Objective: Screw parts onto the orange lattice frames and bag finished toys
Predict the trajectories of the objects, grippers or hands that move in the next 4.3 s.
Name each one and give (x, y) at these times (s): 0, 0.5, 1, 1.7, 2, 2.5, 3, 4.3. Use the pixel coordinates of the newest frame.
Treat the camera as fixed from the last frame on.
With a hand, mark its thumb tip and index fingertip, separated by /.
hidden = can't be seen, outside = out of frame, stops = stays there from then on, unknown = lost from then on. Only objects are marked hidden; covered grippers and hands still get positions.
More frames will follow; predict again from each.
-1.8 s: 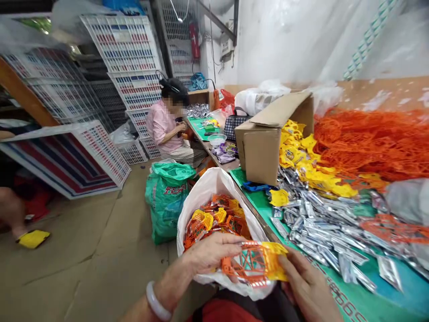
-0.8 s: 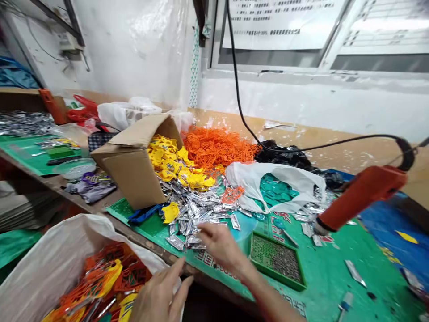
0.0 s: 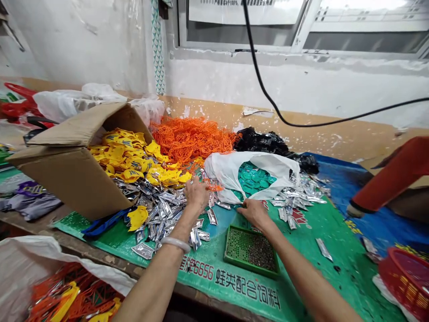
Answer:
orange lattice frame: (210, 187) (196, 228) (199, 262) (202, 263) (212, 299) outside (211, 290) (213, 280)
teal plastic toy part: (240, 207) (237, 209) (207, 257) (214, 265) (220, 286) (224, 309) (229, 306) (223, 289)
left hand: (208, 189)/(208, 187) (190, 227)/(196, 227) (191, 255)/(200, 247) (212, 266)/(215, 254) (216, 284)/(218, 275) (218, 311)/(227, 293) (214, 287)/(219, 273) (216, 282)/(221, 273)
right hand: (240, 208)/(243, 204) (240, 214)/(242, 206) (216, 268)/(203, 252) (207, 274)/(206, 261) (222, 302)/(200, 275) outside/(208, 295) (226, 314)/(227, 287) (218, 296)/(220, 271)

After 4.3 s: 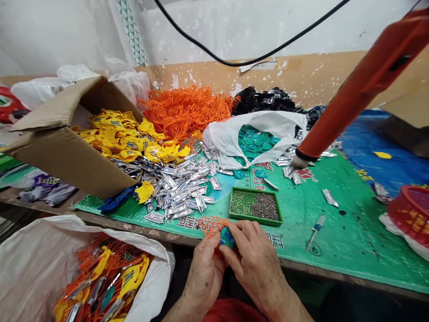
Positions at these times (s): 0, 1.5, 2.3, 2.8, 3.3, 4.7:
orange lattice frame: (219, 232) (223, 236) (229, 247) (237, 246) (233, 242) (234, 237)
teal plastic toy part: (228, 237) (233, 241) (232, 244) (238, 242) (234, 236) (234, 231)
orange electric screwdriver: (362, 89) (362, 89) (362, 89) (313, 105) (287, 142) (275, 151)
left hand: (220, 232)/(225, 225) (224, 236)/(228, 228) (238, 243)/(237, 232) (243, 243)/(242, 236) (238, 235)/(239, 227) (239, 228)/(237, 221)
right hand: (224, 243)/(225, 224) (228, 245)/(227, 225) (338, 154)/(414, 127) (283, 119)/(301, 107) (257, 154)/(268, 142) (249, 163)/(261, 145)

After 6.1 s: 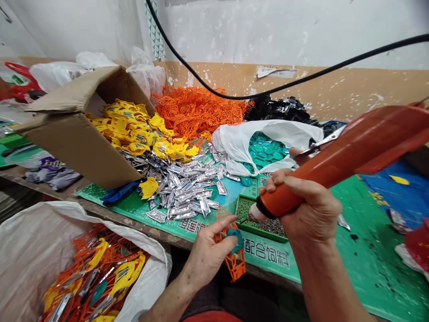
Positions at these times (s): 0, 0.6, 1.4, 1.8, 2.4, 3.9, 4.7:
orange lattice frame: (232, 246) (239, 260) (243, 266) (243, 266) (239, 256) (237, 251) (246, 272)
teal plastic toy part: (235, 240) (240, 250) (244, 254) (244, 254) (242, 249) (240, 248) (246, 260)
orange electric screwdriver: (342, 163) (339, 168) (353, 181) (351, 183) (353, 190) (349, 212) (416, 197)
left hand: (238, 239)/(237, 215) (245, 242)/(242, 237) (247, 246)/(244, 243) (247, 247)/(245, 243) (243, 244)/(224, 213) (246, 247)/(235, 221) (250, 263)/(251, 243)
right hand: (287, 178)/(294, 164) (283, 192)/(282, 171) (297, 202)/(305, 173) (294, 207)/(304, 173) (294, 209)/(305, 179) (275, 222)/(294, 187) (332, 204)/(347, 176)

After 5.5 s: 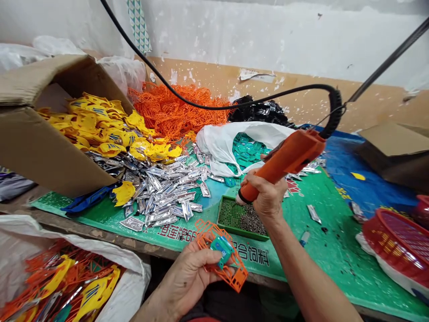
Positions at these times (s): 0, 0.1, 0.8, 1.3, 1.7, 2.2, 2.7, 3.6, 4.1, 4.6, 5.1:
orange lattice frame: (221, 255) (221, 254) (219, 254) (215, 247) (216, 247) (214, 247) (214, 249) (215, 247) (214, 246) (216, 246) (217, 247)
teal plastic toy part: (222, 250) (222, 250) (218, 246) (213, 240) (214, 241) (213, 241) (215, 244) (216, 242) stops
orange electric screwdriver: (282, 165) (281, 166) (277, 167) (325, 168) (324, 191) (323, 194) (328, 204) (297, 170) (282, 171) (289, 170) (323, 205)
left hand: (224, 254)/(222, 240) (223, 251)/(221, 240) (222, 245)/(220, 238) (215, 238)/(212, 231) (215, 238)/(213, 229) (216, 238)/(215, 231) (220, 242)/(217, 239) (219, 239)/(218, 235) (217, 235)/(217, 232) stops
right hand: (249, 174)/(261, 155) (248, 174)/(260, 156) (246, 176)/(253, 164) (272, 184)/(283, 157) (273, 210)/(286, 180) (269, 213)/(280, 173) (257, 222)/(273, 188) (255, 179)/(262, 178) (248, 178)/(253, 178) (253, 178)/(259, 174) (292, 217)/(301, 199)

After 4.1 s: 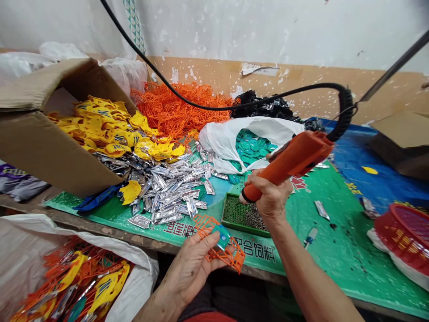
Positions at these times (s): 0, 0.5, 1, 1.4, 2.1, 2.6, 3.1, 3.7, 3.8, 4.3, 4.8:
orange lattice frame: (219, 242) (222, 242) (222, 244) (222, 245) (222, 247) (221, 249) (211, 248) (212, 239) (212, 235) (215, 240) (236, 240)
orange electric screwdriver: (287, 166) (294, 165) (331, 200) (323, 197) (327, 209) (333, 180) outside stops
silver plastic toy part: (322, 210) (322, 210) (322, 210) (322, 210) (322, 210) (322, 210) (322, 210) (315, 204) (307, 204) (218, 246) (240, 270)
left hand: (222, 232)/(222, 229) (222, 231)/(221, 230) (221, 232)/(225, 231) (221, 230)/(224, 228) (224, 231)/(226, 232) (231, 248)/(228, 236) (217, 238)/(214, 223) (216, 234)/(215, 222) (214, 229)/(215, 222) (211, 233)/(225, 230) (225, 274)/(247, 261)
right hand: (252, 175)/(258, 174) (257, 174)/(263, 170) (298, 212)/(308, 194) (279, 215)/(288, 188) (260, 228)/(272, 193) (283, 197)/(292, 175) (319, 183)/(319, 179) (308, 199)/(311, 197) (299, 203)/(300, 201) (225, 242)/(222, 244) (244, 275)/(241, 269)

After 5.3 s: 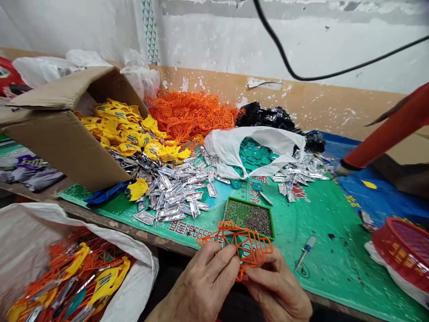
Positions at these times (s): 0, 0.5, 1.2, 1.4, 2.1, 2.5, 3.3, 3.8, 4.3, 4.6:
orange lattice frame: (239, 246) (240, 247) (238, 248) (238, 251) (234, 253) stops
silver plastic toy part: (245, 277) (244, 278) (244, 276) (244, 279) (243, 281) (238, 276) (231, 268) (231, 266) (232, 268) (232, 273)
left hand: (228, 277)/(247, 260) (231, 279)/(246, 265) (231, 278)/(239, 276) (230, 277)/(236, 284) (230, 280)/(236, 285) (231, 282)/(236, 285) (217, 268)/(226, 269) (216, 264)/(227, 268) (218, 265)/(228, 272) (220, 270)/(231, 275)
right hand: (249, 282)/(249, 275) (244, 279)/(246, 277) (244, 280)/(243, 277) (244, 284)/(244, 282) (245, 284)/(243, 277) (244, 278)/(236, 269) (246, 279)/(239, 263) (245, 277)/(238, 263) (244, 279)/(237, 265) (245, 281)/(238, 269)

